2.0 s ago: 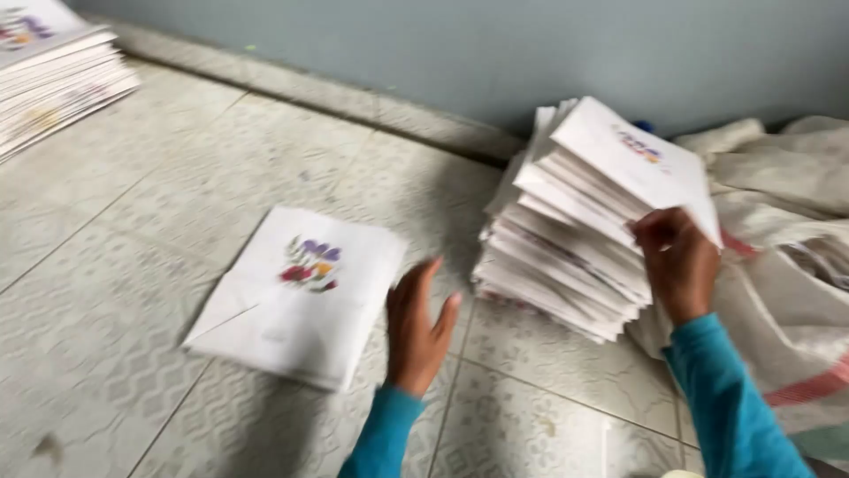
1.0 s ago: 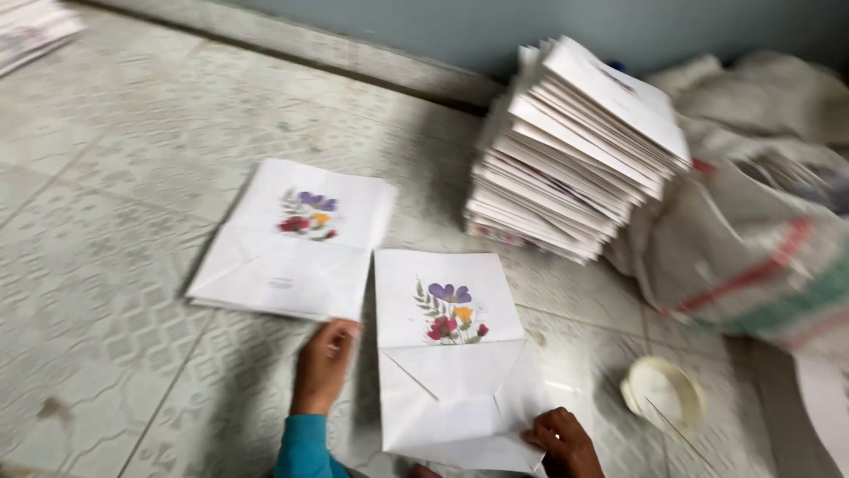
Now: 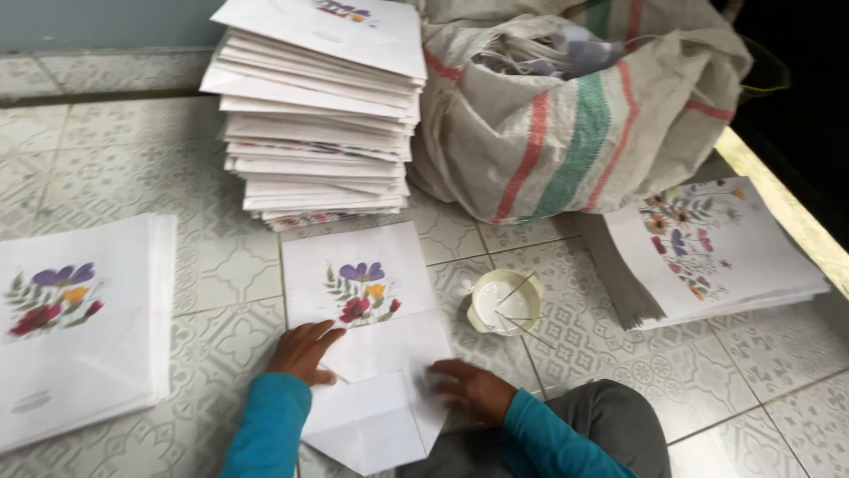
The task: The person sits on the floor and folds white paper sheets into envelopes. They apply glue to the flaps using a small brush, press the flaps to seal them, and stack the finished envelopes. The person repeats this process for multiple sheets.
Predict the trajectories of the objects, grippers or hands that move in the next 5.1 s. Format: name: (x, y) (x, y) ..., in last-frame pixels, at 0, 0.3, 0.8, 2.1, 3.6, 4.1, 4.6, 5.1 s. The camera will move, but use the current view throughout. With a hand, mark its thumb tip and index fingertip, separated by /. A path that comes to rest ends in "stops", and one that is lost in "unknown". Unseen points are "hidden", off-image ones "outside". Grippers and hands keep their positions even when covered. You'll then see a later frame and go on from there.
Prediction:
white paper bag with flower print: (369, 343) (363, 328) (358, 327) (362, 351) (363, 354) (363, 346) stops
thin glue brush stick: (527, 331) (516, 323) (518, 337) (400, 283) (352, 315) (338, 323) (340, 319) (336, 325)
left hand: (329, 381)/(339, 331) (328, 337)/(330, 336) (334, 331)/(330, 314) (339, 360)/(328, 332) (331, 368)/(322, 343) (327, 368)/(315, 347) (327, 368)/(304, 355) (330, 367)/(305, 357)
right hand: (450, 404)/(432, 391) (526, 338)/(522, 323) (531, 347)/(523, 338) (419, 269)/(413, 271) (379, 322)/(369, 316) (363, 339)/(355, 332) stops

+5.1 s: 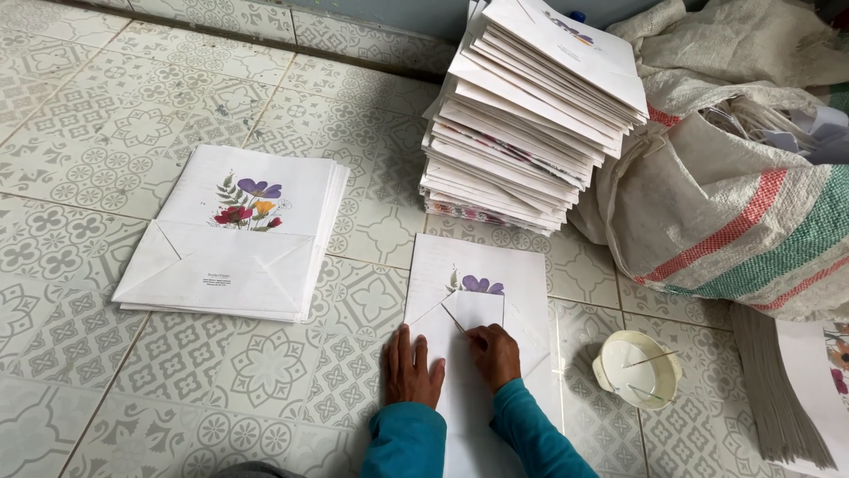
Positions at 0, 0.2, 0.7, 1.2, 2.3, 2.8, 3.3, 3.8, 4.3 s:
white paper bag with flower print: (478, 352) (477, 353) (457, 344) (463, 341) (467, 340) (467, 340) (469, 341) (469, 335) (470, 329)
thin glue brush stick: (455, 320) (437, 337) (626, 347) (666, 387) (560, 450) (544, 462) (549, 456) (652, 390) (684, 394)
left hand: (440, 358)/(422, 339) (439, 359)/(422, 338) (428, 356)/(412, 335) (436, 430)/(438, 372) (447, 429)/(443, 373) (449, 429)/(443, 373) (449, 430)/(443, 373) (446, 437)/(399, 415) (480, 460)/(471, 431)
right hand: (474, 345)/(469, 334) (460, 356)/(454, 348) (653, 370)/(648, 361) (694, 410)/(686, 401) (592, 460)/(582, 451) (585, 475)/(571, 469) (592, 470)/(576, 463) (684, 415)/(677, 407) (706, 422)/(701, 405)

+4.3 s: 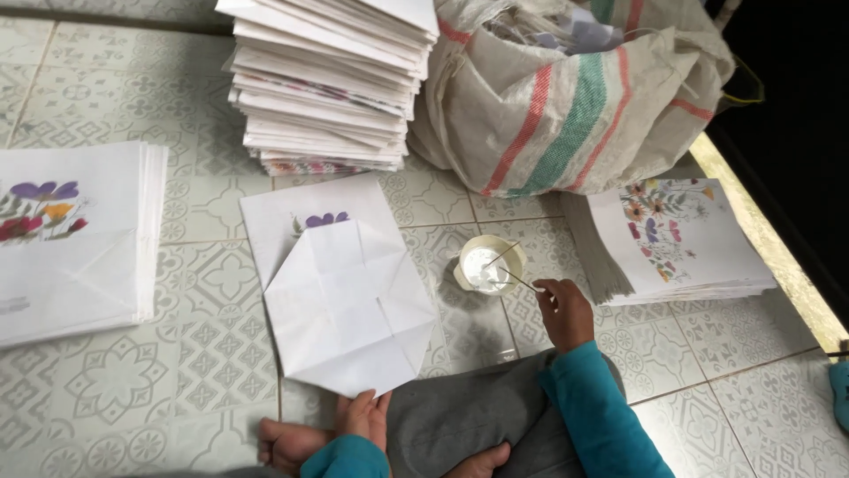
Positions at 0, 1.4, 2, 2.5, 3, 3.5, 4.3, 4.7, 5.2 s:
thin glue brush stick: (523, 281) (430, 385) (437, 388) (428, 391) (409, 403) (389, 365) (334, 359) (331, 360) (495, 275)
left hand: (370, 395)/(360, 374) (375, 379)/(384, 366) (376, 380)/(385, 367) (374, 381)/(384, 367) (375, 381)/(384, 370) (365, 388)/(363, 365) (350, 393)/(319, 373) stops
right hand: (540, 298)/(535, 286) (448, 421)/(444, 404) (450, 427)/(450, 411) (443, 431)/(443, 412) (432, 436)/(425, 421) (417, 382)/(405, 370) (361, 344)/(353, 349) (357, 343)/(349, 349) (516, 279)/(509, 276)

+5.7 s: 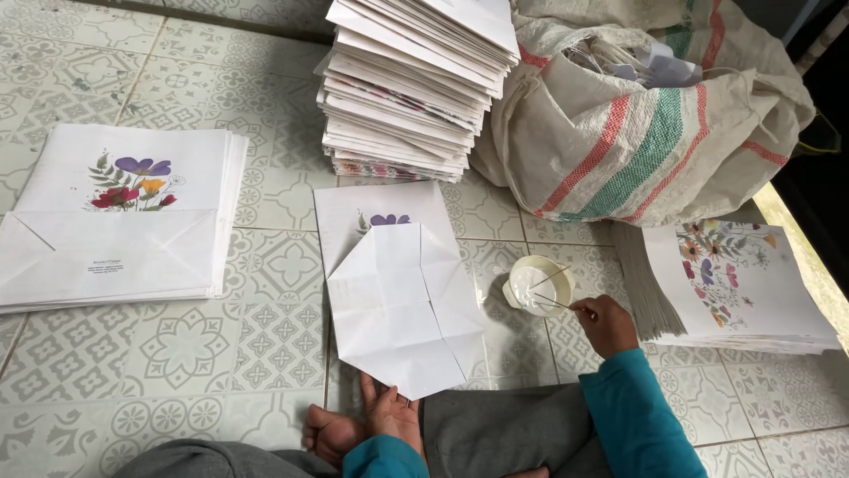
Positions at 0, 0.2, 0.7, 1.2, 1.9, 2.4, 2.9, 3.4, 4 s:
thin glue brush stick: (554, 303) (558, 313) (425, 329) (387, 352) (383, 353) (402, 365) (420, 369) (552, 291) (551, 306)
left hand: (399, 393)/(365, 365) (400, 392)/(368, 365) (395, 391)/(366, 365) (395, 389)/(365, 363) (396, 392)/(365, 365) (394, 398)/(366, 364) (385, 393)/(364, 366) (357, 407)/(361, 398) (345, 304)/(336, 245)
right hand: (579, 313)/(574, 309) (583, 327)/(578, 323) (454, 325)/(446, 321) (409, 336)/(400, 340) (401, 339)/(395, 341) (420, 348)/(416, 350) (436, 352)/(431, 354) (574, 299)/(574, 291) (488, 402)/(470, 386)

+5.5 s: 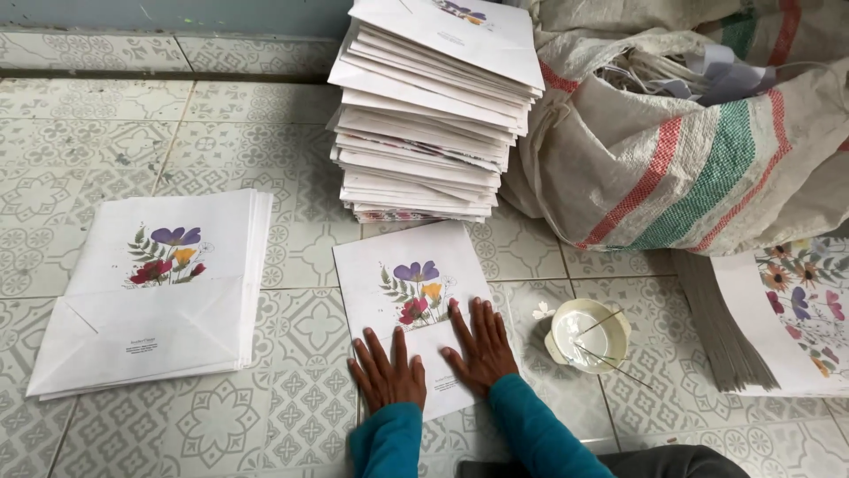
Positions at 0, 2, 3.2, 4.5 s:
white paper bag with flower print: (418, 319) (157, 291) stops
white paper bag with flower print: (454, 35) (451, 24) (383, 367) (427, 343)
thin glue brush stick: (610, 364) (610, 364) (610, 364) (599, 348)
left hand: (416, 360)/(397, 327) (232, 403)/(260, 397) (311, 431)/(314, 421) (421, 378)/(394, 335)
right hand: (444, 351)/(455, 306) (495, 71)/(496, 51) (482, 446)/(475, 440) (604, 354)/(600, 343)

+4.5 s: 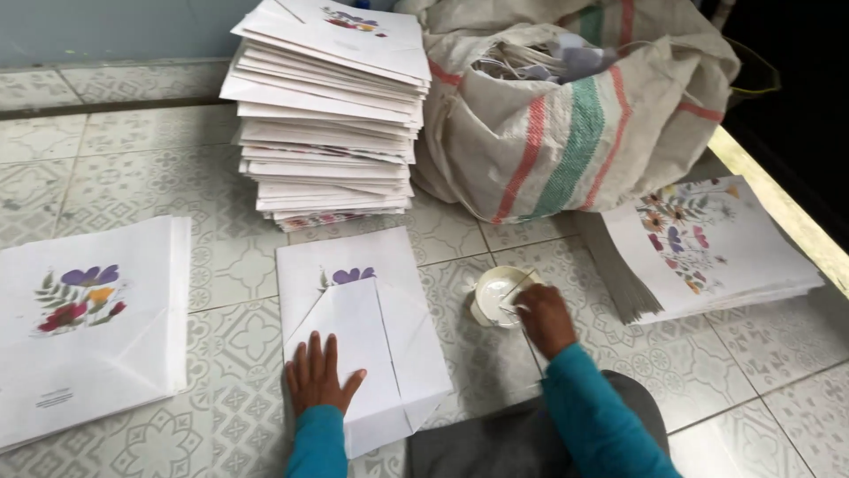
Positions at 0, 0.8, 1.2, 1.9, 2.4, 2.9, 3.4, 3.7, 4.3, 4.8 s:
white paper bag with flower print: (361, 339) (368, 354) (367, 353) (368, 345) (368, 344) (368, 344) (368, 343) (367, 345) (366, 351) (365, 355)
thin glue brush stick: (511, 312) (526, 327) (462, 280) (408, 292) (401, 288) (426, 302) (420, 296) (438, 307) (517, 313) (530, 328)
right hand: (515, 316)/(511, 307) (552, 340)/(545, 332) (488, 286)/(485, 280) (428, 273)/(421, 274) (421, 271)/(414, 273) (444, 280)/(434, 281) (439, 278)/(433, 280) (451, 283)/(447, 286) (537, 314)/(533, 311) (561, 336)/(552, 330)

